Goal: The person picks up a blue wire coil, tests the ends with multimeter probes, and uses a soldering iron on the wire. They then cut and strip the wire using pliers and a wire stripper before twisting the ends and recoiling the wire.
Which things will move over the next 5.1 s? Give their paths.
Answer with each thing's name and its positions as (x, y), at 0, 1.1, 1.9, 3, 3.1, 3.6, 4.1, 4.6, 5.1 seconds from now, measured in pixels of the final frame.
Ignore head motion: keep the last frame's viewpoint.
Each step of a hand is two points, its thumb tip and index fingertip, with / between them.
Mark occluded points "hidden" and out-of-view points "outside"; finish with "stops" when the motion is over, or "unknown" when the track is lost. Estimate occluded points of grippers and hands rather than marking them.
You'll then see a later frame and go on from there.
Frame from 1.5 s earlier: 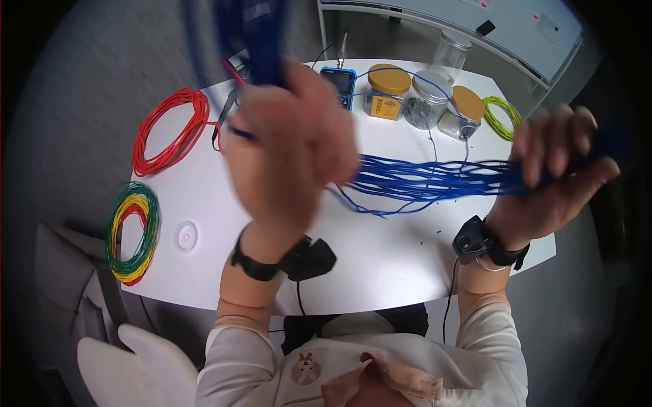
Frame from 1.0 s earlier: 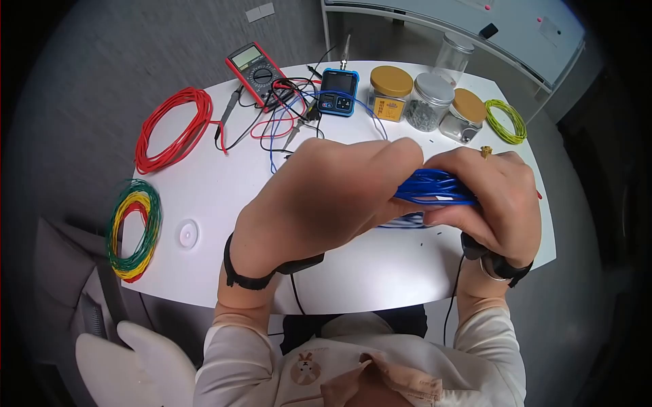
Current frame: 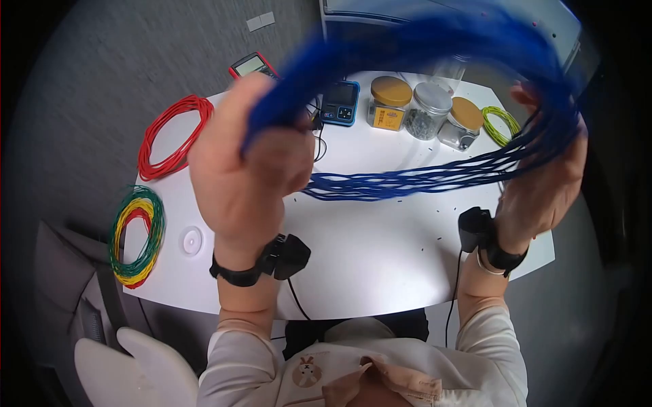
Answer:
blue wire coil: (418, 112) (436, 74) (429, 182) (405, 123) (411, 161) (435, 139) (444, 86) (253, 30) (343, 75)
left hand: (318, 154)/(316, 113) (287, 79)/(343, 87) (399, 189)/(391, 139) (340, 126)/(324, 120) (378, 162)/(365, 132) (374, 153)/(369, 134) (312, 99)/(342, 144) (138, 88)/(176, 111) (183, 81)/(212, 120)
right hand: (570, 168)/(535, 81) (591, 139)/(555, 137) (460, 190)/(470, 160) (487, 151)/(491, 91) (439, 186)/(451, 129) (525, 131)/(515, 112) (567, 118)/(534, 100) (395, 188)/(401, 170) (487, 143)/(501, 133)

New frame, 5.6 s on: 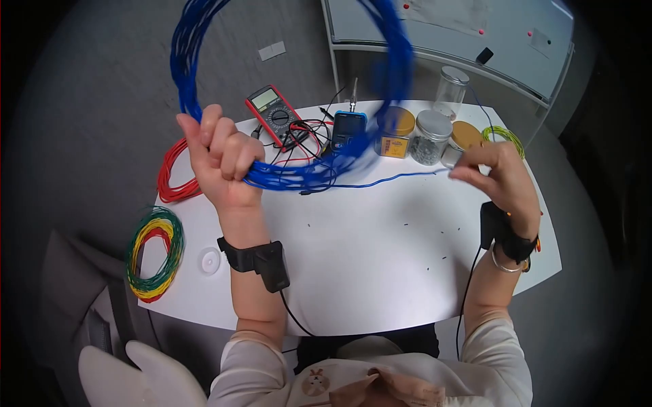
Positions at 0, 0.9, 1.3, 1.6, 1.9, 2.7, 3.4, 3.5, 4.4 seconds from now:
blue wire coil: (290, 79) (363, 98) (331, 65) (384, 83) (399, 95) (374, 109) (398, 133) (419, 149) (396, 119)
left hand: (180, 116)/(204, 141) (212, 122)/(244, 158) (195, 125)/(241, 152) (265, 102)/(297, 140) (311, 94)/(306, 91) (423, 192)/(395, 181) (422, 209)/(404, 205) (428, 224)/(414, 221) (346, 149)/(359, 197)
right hand: (451, 172)/(462, 167) (461, 137)/(460, 111) (402, 187)/(374, 146) (472, 111)/(447, 103) (482, 99)/(470, 114) (533, 106)/(516, 86) (478, 162)/(475, 160) (473, 146)/(470, 140) (443, 135)/(449, 123)

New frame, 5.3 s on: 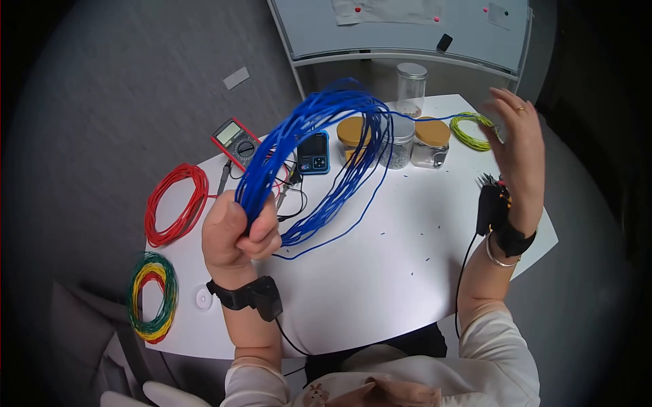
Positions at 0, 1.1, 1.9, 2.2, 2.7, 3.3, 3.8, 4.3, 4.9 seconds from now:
blue wire coil: (316, 168) (341, 235) (326, 238) (342, 226) (309, 208) (297, 191) (313, 200) (294, 207) (303, 188)
left hand: (213, 195)/(265, 211) (350, 215)/(330, 191) (327, 202)/(301, 198) (307, 194)/(292, 193) (271, 172)/(252, 175) (280, 168)/(254, 181) (292, 170)/(265, 177) (257, 190)/(249, 197) (235, 161)/(251, 190)
right hand: (489, 123)/(491, 106) (352, 197)/(358, 190) (451, 123)/(454, 116) (389, 161)/(388, 152) (383, 210)/(358, 204) (337, 204)/(327, 166) (319, 203)/(302, 219) (395, 163)/(399, 156) (369, 152)/(364, 95)

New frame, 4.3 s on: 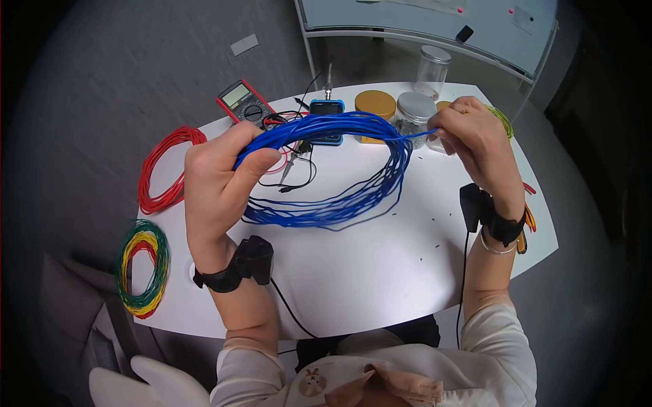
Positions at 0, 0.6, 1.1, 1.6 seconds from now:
blue wire coil: (318, 170) (333, 148) (323, 175) (194, 267)
left hand: (279, 144)/(265, 155) (257, 105)/(270, 145) (211, 148)/(252, 184) (131, 258)/(176, 274)
right hand: (430, 137)/(436, 129) (404, 121)/(412, 56) (428, 128)/(420, 122) (471, 167)/(466, 63)

